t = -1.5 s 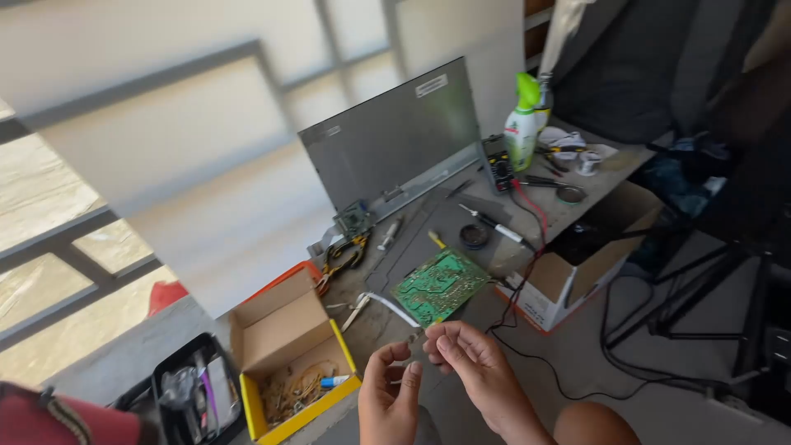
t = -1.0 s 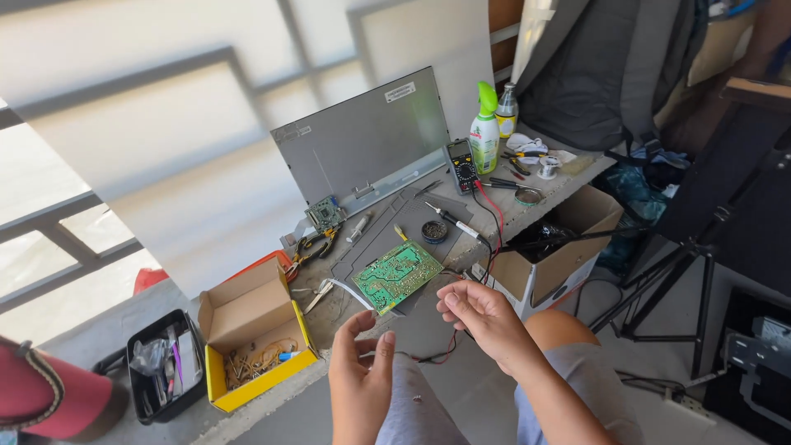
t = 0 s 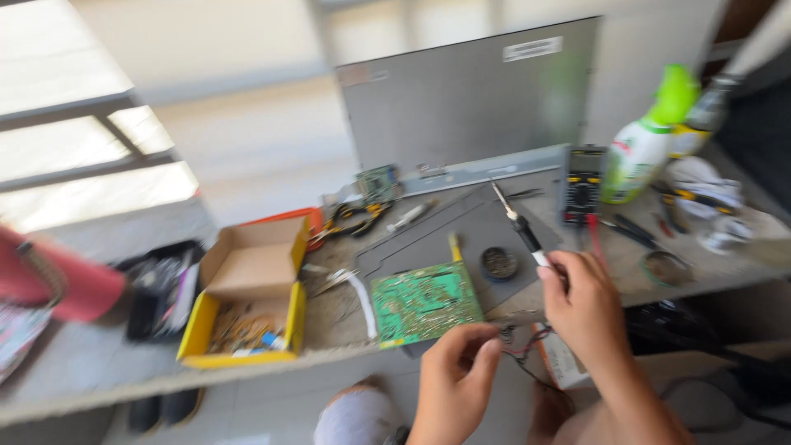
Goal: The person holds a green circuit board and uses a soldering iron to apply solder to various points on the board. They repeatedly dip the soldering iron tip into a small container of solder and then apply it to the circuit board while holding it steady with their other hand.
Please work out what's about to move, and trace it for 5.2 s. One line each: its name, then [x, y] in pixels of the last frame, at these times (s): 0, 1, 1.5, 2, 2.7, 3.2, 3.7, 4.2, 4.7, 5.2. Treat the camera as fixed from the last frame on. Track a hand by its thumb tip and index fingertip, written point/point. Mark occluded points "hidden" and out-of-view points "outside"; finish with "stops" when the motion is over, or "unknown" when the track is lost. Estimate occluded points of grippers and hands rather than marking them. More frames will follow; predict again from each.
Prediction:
white and black soldering iron: [534, 247] [359, 344] [317, 361] [353, 372] [620, 254] [563, 267] [552, 265] [555, 264] [499, 263] [517, 261]
left hand: [495, 343]/[499, 334] [381, 363]/[379, 342] [324, 373]/[325, 356] [356, 397]/[356, 430] [479, 313]/[486, 303] [396, 287]/[374, 265] [374, 283]/[361, 268] [407, 307]/[413, 297] [332, 325]/[330, 297] [338, 327]/[346, 307]
right hand: [547, 270]/[550, 258] [392, 372]/[385, 354] [377, 421]/[372, 408] [378, 408]/[373, 354] [647, 262]/[641, 250] [549, 266]/[560, 262] [537, 262]/[546, 260] [553, 261]/[557, 259] [494, 257]/[496, 262] [514, 254]/[517, 257]

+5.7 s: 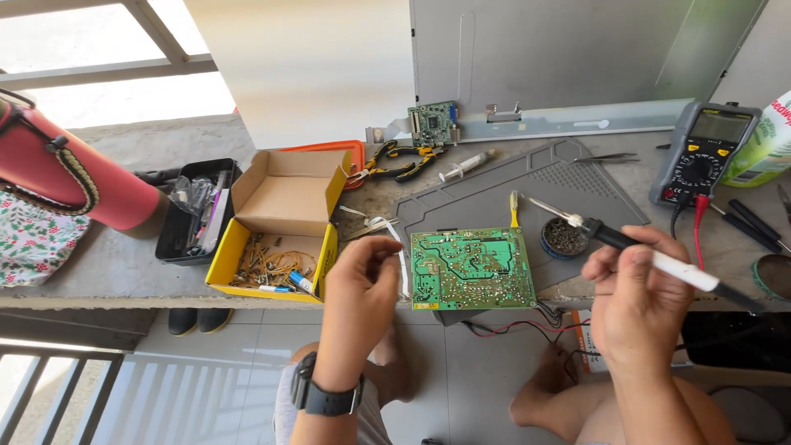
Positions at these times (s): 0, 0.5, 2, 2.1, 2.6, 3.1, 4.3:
white and black soldering iron: [635, 248] [545, 252] [605, 288] [594, 286] [582, 288] stops
short thin solder wire: hidden [492, 266] [462, 283] [469, 284] [473, 287] [480, 289] [482, 290]
left hand: [390, 260]/[402, 250] [479, 272]/[480, 268] [452, 286]/[453, 290] [458, 287]/[458, 290] [464, 288]/[461, 287] [471, 289]/[469, 289] [472, 289]/[471, 289]
right hand: [637, 245]/[632, 235] [511, 281]/[522, 264] [605, 279]/[599, 281] [595, 277]/[590, 280] [584, 277]/[582, 277] [585, 276]/[583, 279] [578, 274]/[576, 280]

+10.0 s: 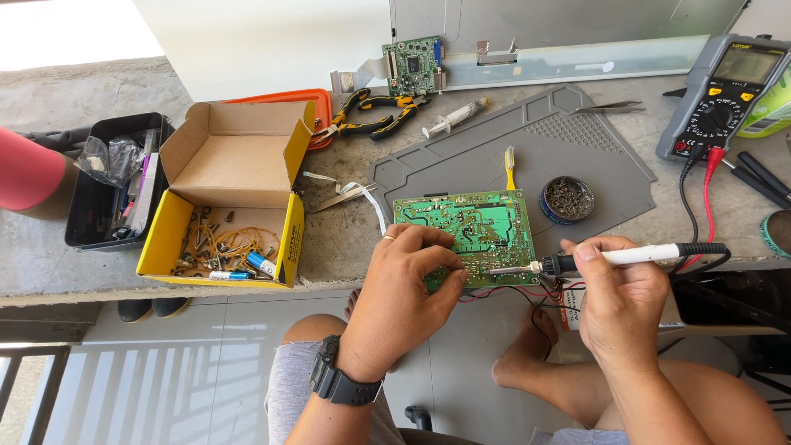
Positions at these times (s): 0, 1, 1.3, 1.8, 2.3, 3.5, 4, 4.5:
white and black soldering iron: [581, 261] [578, 261] [578, 260] [721, 244] outside outside [700, 232] [621, 224]
short thin solder wire: [475, 271] [474, 271] [464, 259] [501, 210] [560, 184] [565, 184] hidden hidden
left hand: [467, 271]/[463, 271] [467, 270]/[464, 272] [455, 257]/[449, 258] [487, 217]/[485, 226] [548, 184]/[533, 193] [551, 181]/[539, 189] [434, 216]/[426, 220] [426, 255]/[421, 259]
right hand: [585, 247]/[581, 252] [581, 246]/[578, 251] [581, 247]/[576, 251] [732, 233]/[720, 240] outside outside unknown

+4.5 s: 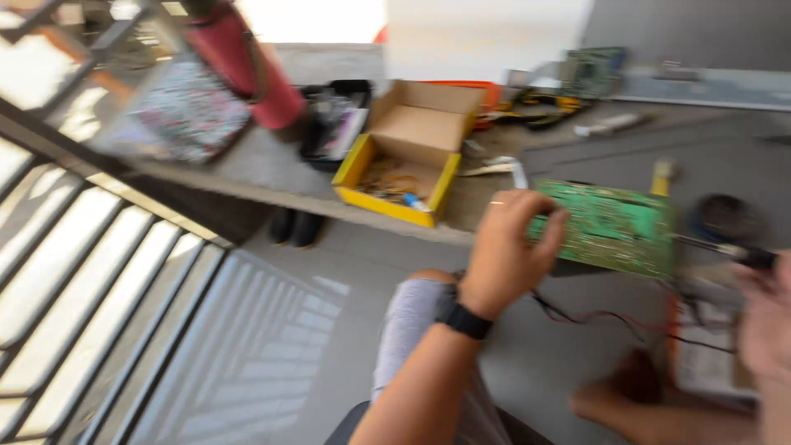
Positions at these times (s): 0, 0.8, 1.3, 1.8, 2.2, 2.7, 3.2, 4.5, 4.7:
white and black soldering iron: [779, 263] [747, 277] [731, 275] [725, 274] [722, 273] [720, 274] [721, 273] [773, 273] [789, 277]
short thin solder wire: hidden [608, 249] [605, 252] [603, 251] [603, 251] [600, 246] [599, 247] [599, 247] [623, 239]
left hand: [564, 217]/[557, 220] [594, 247]/[589, 247] stops
right hand: [788, 266]/outside [750, 265]/[749, 270] [733, 262]/[732, 267] [726, 262]/[728, 265] [723, 261]/[726, 263] [722, 261]/[725, 264] [721, 260]/[724, 263] [772, 261]/[769, 266] outside/[790, 271]

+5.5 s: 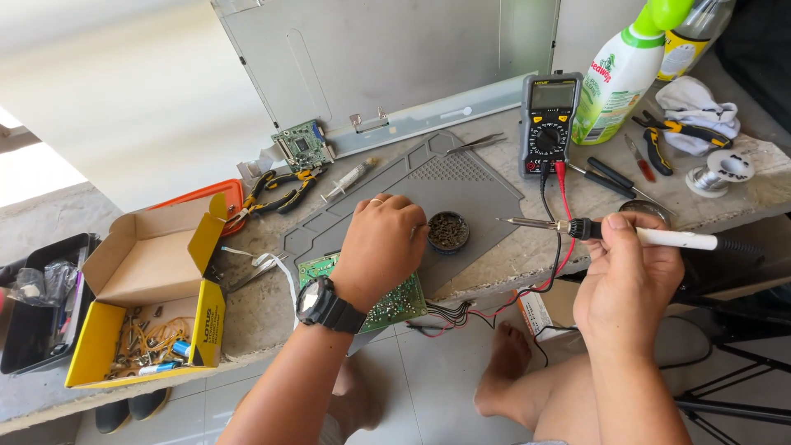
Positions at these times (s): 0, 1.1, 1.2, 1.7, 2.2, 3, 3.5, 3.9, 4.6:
white and black soldering iron: [612, 231] [568, 234] [540, 239] [504, 266] [485, 278] [483, 281] stops
short thin solder wire: [433, 226] hidden hidden hidden [364, 321] [380, 317] stops
left hand: [421, 226]/[419, 233] [397, 248]/[395, 251] [373, 269]/[372, 270] [334, 320]/[331, 323] [356, 323]/[354, 322] [368, 323]/[367, 321] stops
right hand: [615, 220]/[617, 226] [566, 223]/[572, 225] [539, 231]/[541, 229] [504, 261]/[505, 258] [484, 268]/[487, 271] [480, 270]/[484, 274] stops

